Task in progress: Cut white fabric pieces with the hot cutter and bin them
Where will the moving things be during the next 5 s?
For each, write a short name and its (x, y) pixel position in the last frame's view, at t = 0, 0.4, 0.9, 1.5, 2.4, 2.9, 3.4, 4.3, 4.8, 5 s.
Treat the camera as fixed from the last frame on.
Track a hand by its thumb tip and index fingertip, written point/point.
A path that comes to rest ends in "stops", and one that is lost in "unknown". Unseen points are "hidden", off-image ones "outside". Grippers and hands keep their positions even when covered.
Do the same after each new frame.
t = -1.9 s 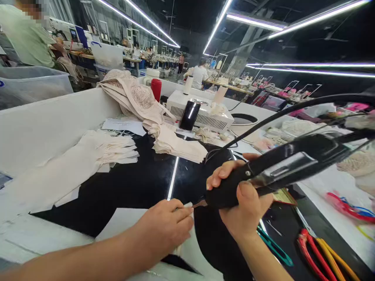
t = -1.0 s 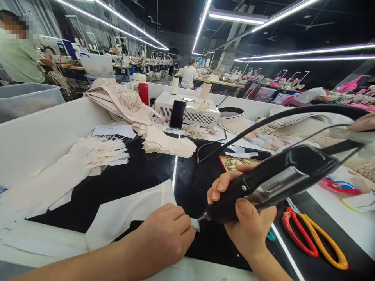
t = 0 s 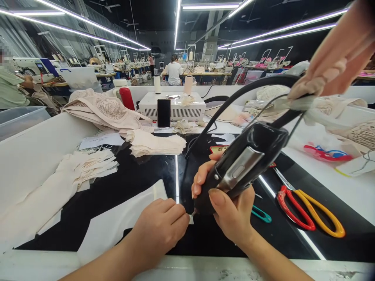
black handheld hot cutter: (241, 168) (243, 166) (241, 168) (241, 168) (246, 178) (246, 178) (234, 175) (211, 169) (222, 170) (220, 178)
left hand: (185, 216)/(183, 226) (185, 217)/(185, 227) (187, 219)/(186, 226) (185, 218)/(185, 227) (184, 221)/(186, 227) (172, 219)/(175, 225) (175, 218)/(175, 225) (176, 216)/(171, 227) stops
right hand: (210, 185)/(216, 166) (211, 185)/(214, 169) (208, 187)/(214, 171) (208, 189)/(215, 171) (211, 194)/(214, 170) (212, 201)/(217, 170) (207, 190)/(213, 163) (187, 179)/(197, 159) (195, 179)/(203, 160) (194, 188)/(205, 164)

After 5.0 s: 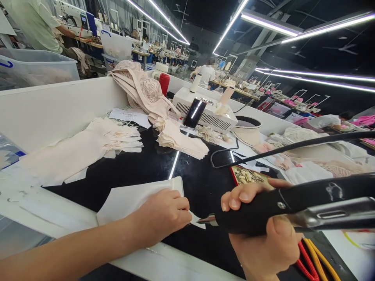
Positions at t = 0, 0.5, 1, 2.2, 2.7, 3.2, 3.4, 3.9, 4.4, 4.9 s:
black handheld hot cutter: (305, 208) (294, 206) (296, 208) (310, 202) (295, 183) (278, 182) (275, 180) (263, 179) (247, 175) (261, 175)
white fabric piece: (138, 201) (137, 202) (137, 201) (152, 203) (173, 222) (166, 223) (164, 222) (163, 224) (161, 224) (158, 222)
left hand: (185, 214)/(180, 223) (187, 214)/(182, 223) (187, 215)/(181, 223) (182, 206)/(182, 211) (173, 219)/(175, 227) (183, 223)/(191, 208) (180, 222)/(186, 206) (179, 222)/(184, 205) (176, 218)/(193, 203) (175, 217)/(177, 208)
right hand: (270, 205)/(270, 184) (259, 207)/(263, 184) (261, 209)/(264, 185) (267, 199)/(272, 183) (262, 178)/(266, 168) (250, 179)/(254, 166) (248, 179)/(250, 168) (236, 179)/(238, 170) (218, 178)/(223, 165) (236, 174)/(236, 167)

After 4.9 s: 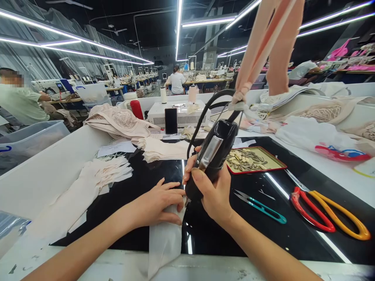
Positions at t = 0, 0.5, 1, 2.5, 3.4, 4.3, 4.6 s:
black handheld hot cutter: (212, 159) (213, 160) (212, 165) (212, 157) (226, 164) (212, 159) (189, 145)
white fabric piece: (165, 237) (166, 237) (165, 238) (170, 229) (155, 242) (159, 241) (166, 235)
left hand: (180, 226)/(179, 215) (180, 227)/(177, 217) (180, 226)/(178, 216) (164, 228)/(177, 228) (166, 202)/(178, 201) (163, 206)/(175, 204) (166, 206)/(175, 206)
right hand: (190, 167)/(196, 160) (188, 169)/(196, 160) (188, 176)/(195, 163) (181, 172)/(197, 159) (202, 178)/(208, 159) (191, 170)/(200, 152) (171, 158)/(179, 143)

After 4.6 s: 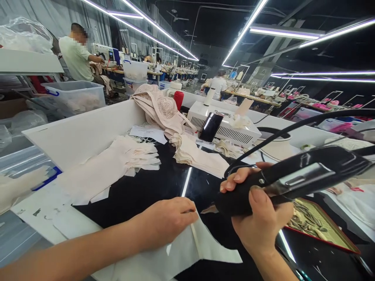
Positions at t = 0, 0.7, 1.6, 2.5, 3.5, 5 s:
black handheld hot cutter: (290, 181) (270, 176) (296, 191) hidden hidden hidden
white fabric piece: (179, 251) (178, 250) (176, 249) (181, 249) (180, 249) (165, 232)
left hand: (186, 218)/(196, 222) (185, 217)/(196, 221) (185, 217)/(196, 222) (191, 231)/(203, 235) (193, 232)/(202, 237) (199, 245)/(215, 249)
right hand: (249, 183)/(257, 166) (240, 181)/(248, 166) (254, 191)/(263, 175) (276, 209)/(283, 189) (270, 204)/(276, 186) (294, 228)/(298, 203)

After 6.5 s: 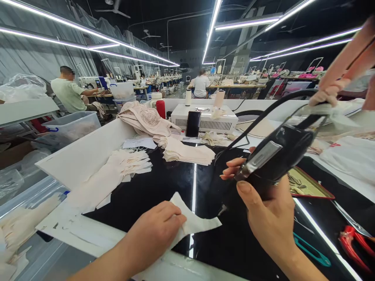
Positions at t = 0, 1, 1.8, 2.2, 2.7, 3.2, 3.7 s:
black handheld hot cutter: (270, 160) (282, 172) stops
white fabric piece: (179, 223) (184, 213) (181, 213) (177, 209) (185, 205) (186, 207) (189, 204)
left hand: (174, 221)/(187, 223) (191, 208)/(184, 199) (186, 207)/(180, 208) (183, 201)/(181, 200) (186, 203)/(183, 199) (190, 207)/(189, 196) (190, 205)/(188, 195)

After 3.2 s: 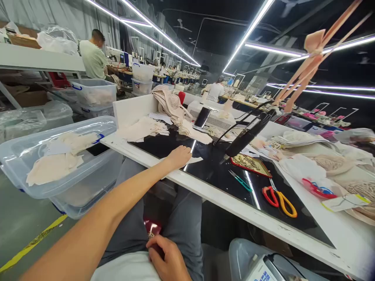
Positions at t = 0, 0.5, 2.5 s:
white fabric piece: (186, 162) (188, 160) (181, 147)
left hand: (189, 162)/(190, 156) (189, 161)/(189, 155) (188, 127)/(179, 132)
right hand: (153, 253)/(145, 249) (152, 259)/(145, 257) (185, 144)/(179, 150)

